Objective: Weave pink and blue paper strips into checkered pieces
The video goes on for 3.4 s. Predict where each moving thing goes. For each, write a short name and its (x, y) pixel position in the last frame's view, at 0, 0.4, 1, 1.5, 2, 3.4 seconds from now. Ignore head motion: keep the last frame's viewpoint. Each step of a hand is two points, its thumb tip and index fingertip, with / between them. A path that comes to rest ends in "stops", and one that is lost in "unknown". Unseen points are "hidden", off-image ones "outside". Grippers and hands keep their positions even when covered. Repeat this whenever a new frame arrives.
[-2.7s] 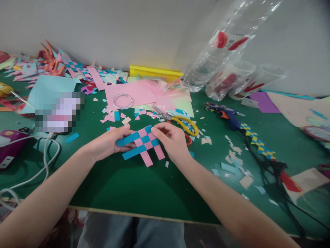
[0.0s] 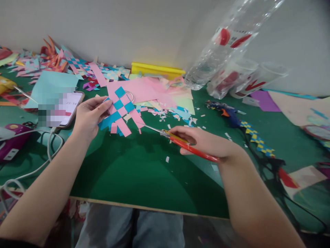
pink and blue woven paper piece: (120, 110) (121, 112) (125, 116) (123, 114) (120, 110) (129, 117)
scissors with red and yellow handles: (178, 140) (178, 141) (178, 144) (176, 144) (172, 140) (171, 147)
left hand: (113, 100)/(109, 99) (116, 103)/(111, 101) (119, 107)/(115, 104) (117, 107)/(114, 103) (113, 102)/(110, 101) (122, 110)/(117, 109)
right hand: (174, 152)/(165, 137) (175, 153)/(166, 140) (174, 156)/(167, 145) (172, 157)/(172, 146) (169, 155)/(166, 138) (167, 157)/(162, 146)

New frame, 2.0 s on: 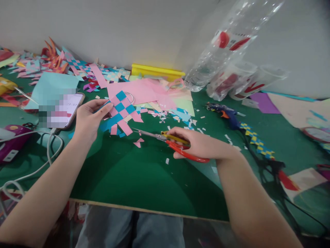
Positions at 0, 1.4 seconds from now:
pink and blue woven paper piece: (121, 112) (129, 119)
scissors with red and yellow handles: (172, 142) (171, 149)
left hand: (113, 104)/(110, 103) (123, 112)/(118, 111)
right hand: (170, 157)/(166, 140) (167, 160)/(162, 148)

